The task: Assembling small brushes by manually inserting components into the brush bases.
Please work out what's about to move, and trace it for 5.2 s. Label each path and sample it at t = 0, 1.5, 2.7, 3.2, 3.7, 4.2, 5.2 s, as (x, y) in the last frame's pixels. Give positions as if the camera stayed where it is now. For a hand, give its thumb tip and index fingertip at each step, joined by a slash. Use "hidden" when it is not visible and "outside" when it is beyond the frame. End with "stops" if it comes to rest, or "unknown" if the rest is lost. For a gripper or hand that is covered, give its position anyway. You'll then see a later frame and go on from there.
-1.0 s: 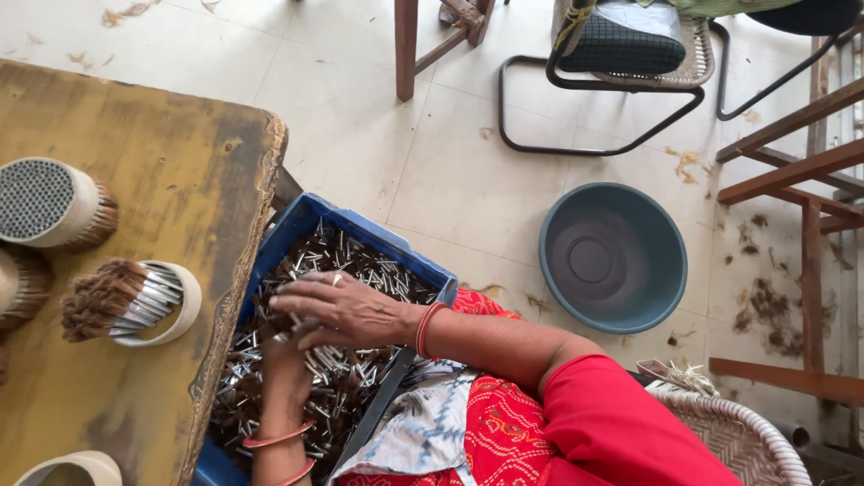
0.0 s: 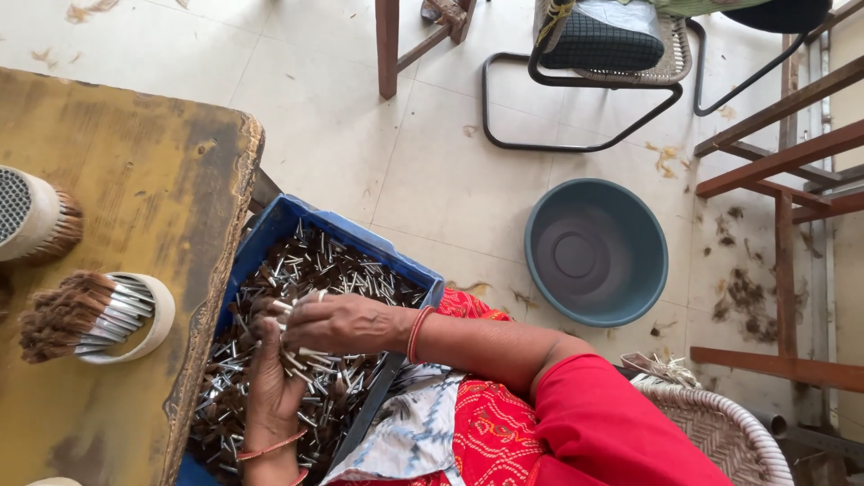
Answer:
bunch of brown brush heads with metal ferrules: (289, 331) (308, 331) (291, 329) (284, 333) (294, 314) (267, 317) (290, 287)
left hand: (279, 327)/(287, 313) (335, 331)/(272, 282) (317, 325)/(287, 303) (310, 325)/(292, 312) (327, 315)/(320, 284) (256, 296)/(268, 284) (303, 291)/(275, 279)
right hand: (308, 347)/(285, 334) (301, 322)/(296, 313) (301, 333)/(283, 313) (304, 346)/(279, 330) (311, 352)/(253, 315) (302, 327)/(275, 333) (288, 326)/(276, 320)

